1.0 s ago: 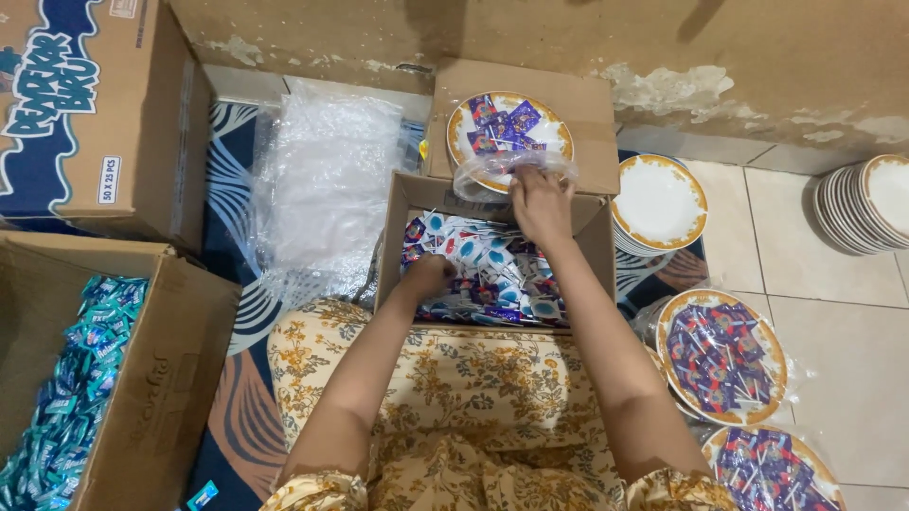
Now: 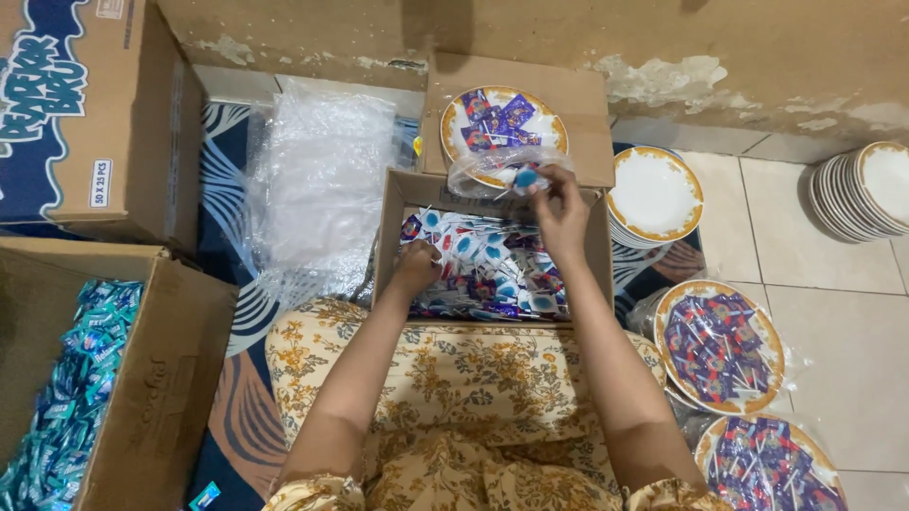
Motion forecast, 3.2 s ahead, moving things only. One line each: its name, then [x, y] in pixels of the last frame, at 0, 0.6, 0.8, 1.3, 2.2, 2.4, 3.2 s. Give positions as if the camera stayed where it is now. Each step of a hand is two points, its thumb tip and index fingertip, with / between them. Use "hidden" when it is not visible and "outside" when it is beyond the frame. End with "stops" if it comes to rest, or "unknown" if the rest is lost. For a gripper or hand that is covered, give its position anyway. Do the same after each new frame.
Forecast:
purple and white wrapped lollipop: hidden hidden hidden [498, 250] [521, 180] [520, 166] [522, 164]
wrapped lollipop with red candy: hidden hidden hidden [427, 241] [444, 266] [446, 269] [442, 255]
left hand: [441, 268]/[440, 261] [429, 263]/[427, 257] [432, 267]/[430, 257] [437, 242]/[437, 232] [439, 264]/[437, 257] [434, 281]/[443, 278] [434, 264]/[436, 256]
right hand: [535, 188]/[543, 171] [535, 191]/[529, 182] [522, 194]/[532, 168] [495, 252]/[488, 242] [525, 194]/[513, 185] [503, 199]/[502, 170] [503, 264]/[497, 257]

